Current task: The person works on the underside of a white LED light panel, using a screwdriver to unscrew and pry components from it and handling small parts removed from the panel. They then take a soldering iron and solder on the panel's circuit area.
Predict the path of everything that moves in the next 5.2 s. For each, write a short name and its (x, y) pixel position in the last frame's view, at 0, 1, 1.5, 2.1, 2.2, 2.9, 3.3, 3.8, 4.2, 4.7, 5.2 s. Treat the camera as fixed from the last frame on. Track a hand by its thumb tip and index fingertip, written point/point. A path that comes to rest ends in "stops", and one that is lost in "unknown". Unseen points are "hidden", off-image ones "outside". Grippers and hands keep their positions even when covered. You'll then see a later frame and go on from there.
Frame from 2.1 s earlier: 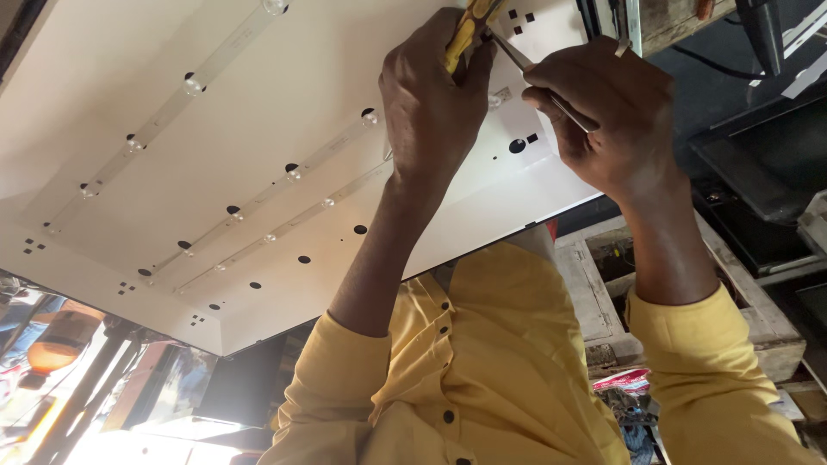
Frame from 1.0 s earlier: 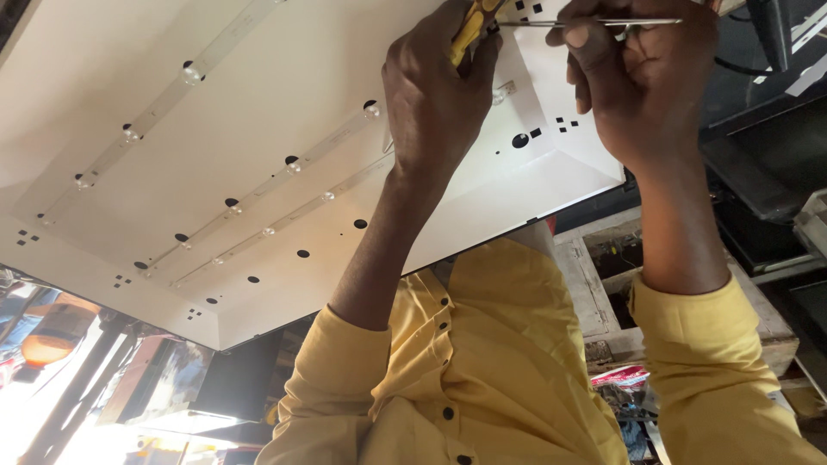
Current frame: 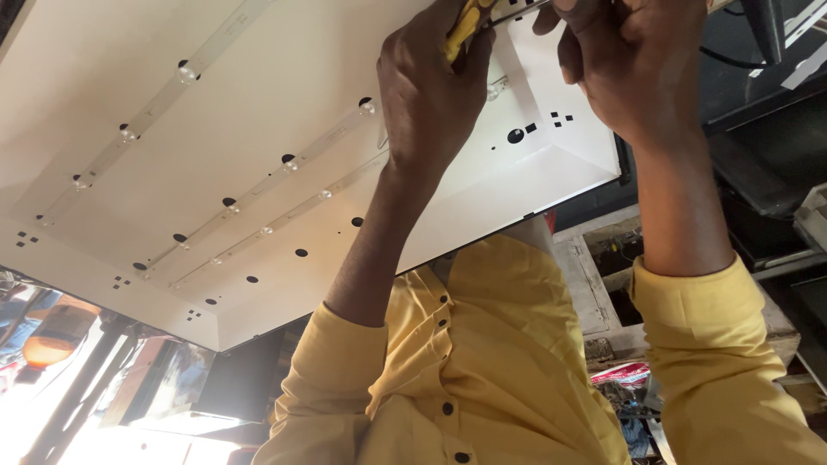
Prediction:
yellow-handled screwdriver: (459, 37) (439, 30) (457, 88) (490, 162) (495, 164) (557, 125) (560, 133) (567, 137) (482, 169) (437, 172) (443, 172)
metal tweezers: (532, 6) (698, 152) (572, 185) (605, 168) (662, 176) (685, 176) (681, 178) (668, 195) (667, 190) (597, 157) (567, 155)
white reflector sheet: (249, 167) (249, 167) (249, 167) (249, 167) (249, 167) (249, 167) (249, 167) (252, 182) (240, 177) (227, 181) (229, 189)
left hand: (488, 27)/(469, 15) (476, 28)/(458, 17) (486, 93)/(471, 84) (515, 160)/(505, 147) (527, 166)/(514, 159) (603, 122)/(562, 134) (606, 131)/(562, 144) (611, 143)/(570, 152) (511, 181)/(490, 188) (475, 198)/(449, 204) (486, 194)/(456, 199)
right hand: outside/(559, 13) (685, 151)/(694, 142) (558, 179)/(564, 176) (590, 158)/(592, 154) (645, 164)/(649, 158) (673, 164)/(667, 170) (665, 165)/(666, 168) (649, 181)/(648, 185) (653, 181)/(653, 182) (570, 154)/(577, 153) (549, 144)/(553, 145)

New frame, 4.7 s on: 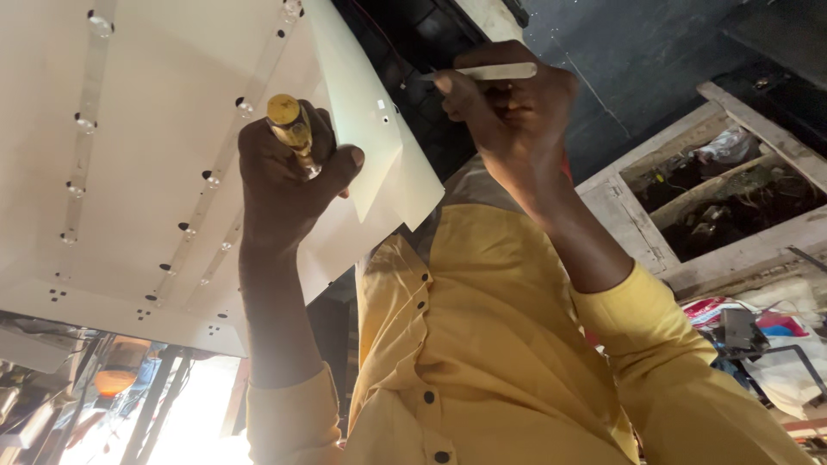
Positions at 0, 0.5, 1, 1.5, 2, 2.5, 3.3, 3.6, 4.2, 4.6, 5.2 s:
yellow-handled screwdriver: (297, 136) (301, 134) (315, 139) (274, 156) (279, 146) (314, 137) (299, 150) (298, 149) (303, 148) (332, 125) (362, 108)
metal tweezers: (476, 74) (446, 80) (472, 62) (514, 37) (485, 57) (472, 53) (501, 60) (493, 59) (474, 73) (498, 60) (497, 36)
thin red wire with white connector: hidden hidden (393, 61) outside (381, 22) (374, 36) (377, 30) (386, 18) (374, 43) hidden hidden
left hand: (357, 153)/(319, 166) (362, 146)/(322, 159) (371, 156)/(337, 162) (338, 170)/(305, 180) (346, 166)/(309, 174) (368, 163)/(336, 167) (355, 168)/(324, 179) (355, 167)/(324, 177) (360, 169)/(328, 175) (389, 139)/(358, 141) (402, 97)/(378, 91)
right hand: (441, 78)/(454, 74) (420, 73)/(428, 73) (443, 59)/(451, 66) (486, 17)/(493, 23) (456, 40)/(461, 49) (442, 51)/(446, 53) (466, 55)/(471, 50) (463, 47)/(468, 57) (445, 66)/(450, 72) (454, 66)/(461, 61) (453, 35)/(464, 46)

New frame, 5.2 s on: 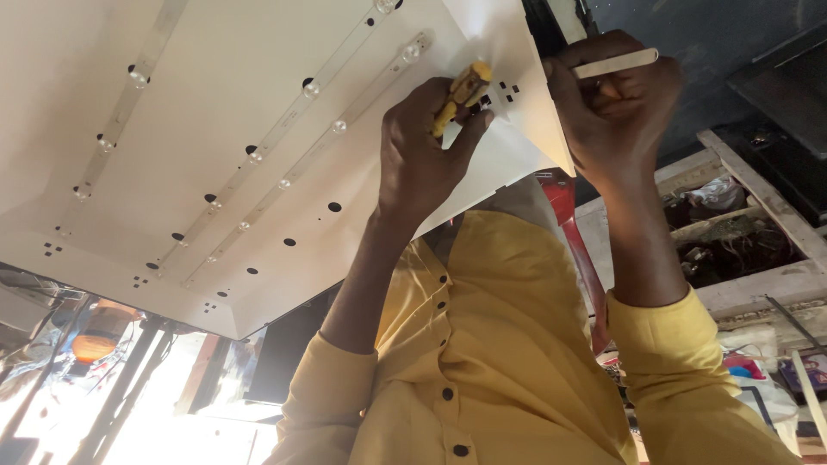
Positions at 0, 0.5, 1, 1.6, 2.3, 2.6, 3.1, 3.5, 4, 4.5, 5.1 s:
yellow-handled screwdriver: (446, 116) (455, 117) (475, 113) (463, 125) (271, 227) (228, 273) (171, 282) (169, 271) (161, 265) (207, 280) (228, 290)
metal tweezers: (594, 70) (647, 97) (611, 82) (628, 31) (453, 114) (402, 153) (380, 100) (381, 85) (380, 105) (385, 149) (404, 215)
LED strip with round lenses: (264, 205) (264, 205) (264, 205) (264, 205) (264, 205) (264, 205) (252, 216) (268, 194) (267, 195) (296, 181) (314, 212)
left hand: (488, 112)/(465, 102) (488, 104)/(469, 102) (487, 109)/(478, 98) (483, 119)/(467, 94) (285, 221)/(266, 207) (236, 262)/(219, 263) (180, 274)/(163, 270) (176, 262)/(153, 261) (172, 258)/(146, 256) (219, 273)/(202, 266) (235, 283)/(224, 283)
right hand: (549, 61)/(558, 74) (620, 82)/(640, 70) (582, 71)/(586, 61) (600, 31)/(602, 12) (438, 136)/(453, 143) (392, 156)/(390, 150) (368, 97)/(359, 98) (369, 85)/(350, 68) (375, 100)/(354, 93) (392, 139)/(360, 137) (405, 192)/(373, 179)

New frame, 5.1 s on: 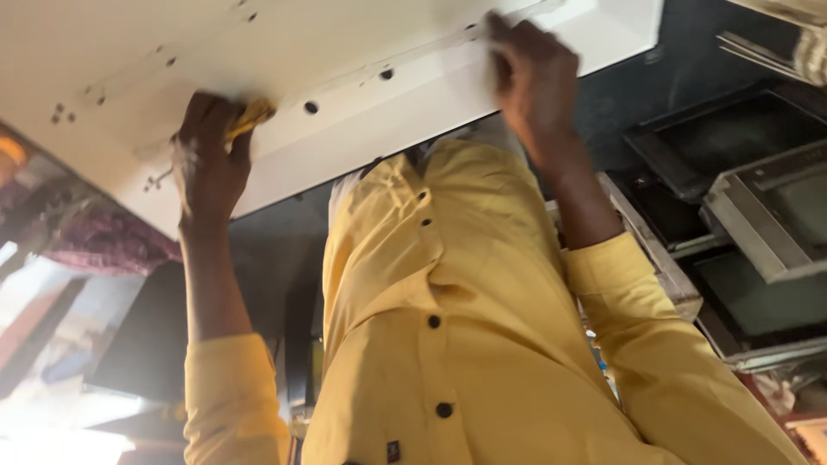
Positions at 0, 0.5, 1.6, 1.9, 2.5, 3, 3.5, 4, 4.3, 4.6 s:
yellow-handled screwdriver: (239, 129) (237, 122) (236, 134) (235, 140) (240, 146) (242, 150) (244, 151) (244, 151) (244, 154) (253, 97)
metal tweezers: (492, 71) hidden (365, 115) (377, 112) (400, 93) (400, 92) (398, 92) (397, 93) (400, 93) (403, 74)
LED strip with round lenses: (355, 78) (330, 74) (320, 91) (327, 94) (333, 101) (331, 103) (331, 104) (330, 104) (329, 103) (340, 98)
left hand: (246, 125)/(239, 117) (247, 119)/(233, 109) (240, 139)/(228, 124) (245, 139)/(239, 129) (252, 147)/(251, 134) (253, 151)/(252, 139) (256, 148)/(254, 135) (256, 150)/(252, 139) (257, 149)/(252, 136) (270, 97)/(259, 81)
right hand: (498, 49)/(487, 16) (518, 21)/(523, 34) (393, 127)/(383, 122) (390, 118)/(385, 100) (412, 104)/(411, 82) (414, 103)/(412, 81) (411, 102)/(410, 83) (407, 104)/(406, 83) (410, 104)/(405, 79) (427, 67)/(405, 24)

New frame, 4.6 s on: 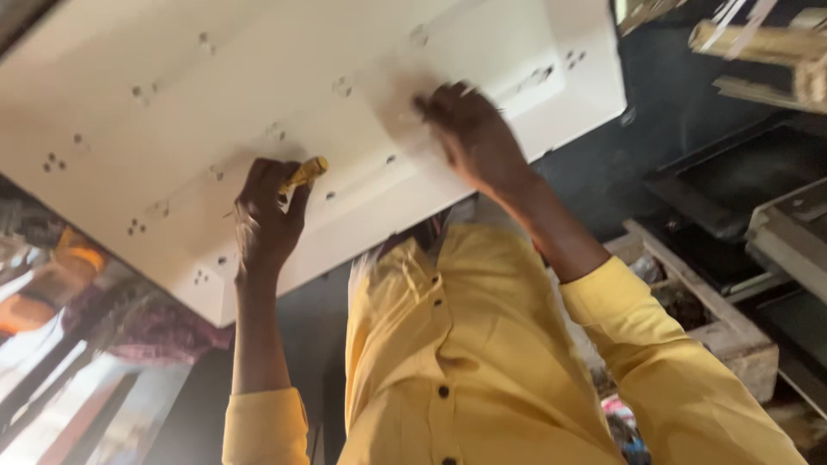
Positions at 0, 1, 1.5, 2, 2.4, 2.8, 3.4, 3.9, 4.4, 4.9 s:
yellow-handled screwdriver: (292, 183) (308, 156) (312, 153) (312, 153) (312, 153) (318, 155) (491, 225) (637, 259) (663, 222) (657, 219)
metal tweezers: (420, 150) (421, 106) stops
left hand: (307, 181)/(298, 169) (325, 153)/(304, 131) (331, 148)/(319, 133) (444, 169)/(462, 158) (354, 210)/(365, 206) (264, 201)/(260, 204) (423, 231)/(418, 223) (571, 224)/(564, 225) (540, 164)/(553, 174) (537, 159)/(552, 166)

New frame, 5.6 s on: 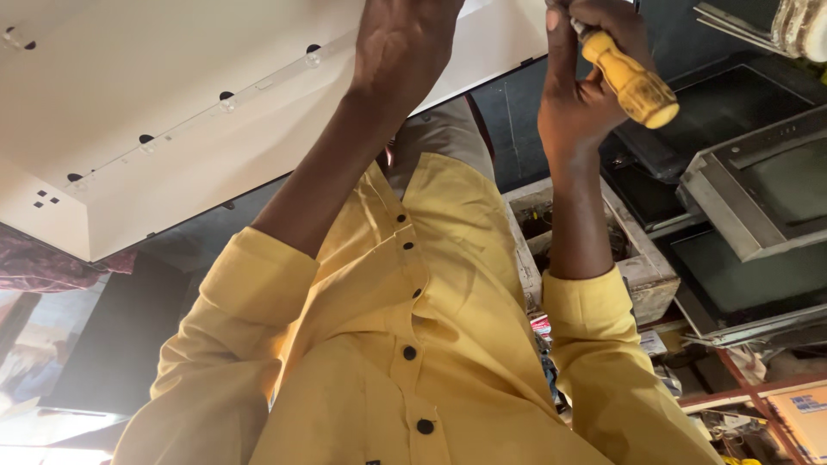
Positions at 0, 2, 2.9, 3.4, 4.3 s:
yellow-handled screwdriver: (594, 45) outside (590, 5) (611, 30) outside
left hand: (433, 6)/outside outside (330, 80)/(329, 64) (331, 83)/(328, 70) (326, 59)/(328, 37)
right hand: (553, 15)/(570, 15) outside outside (555, 2)/outside outside

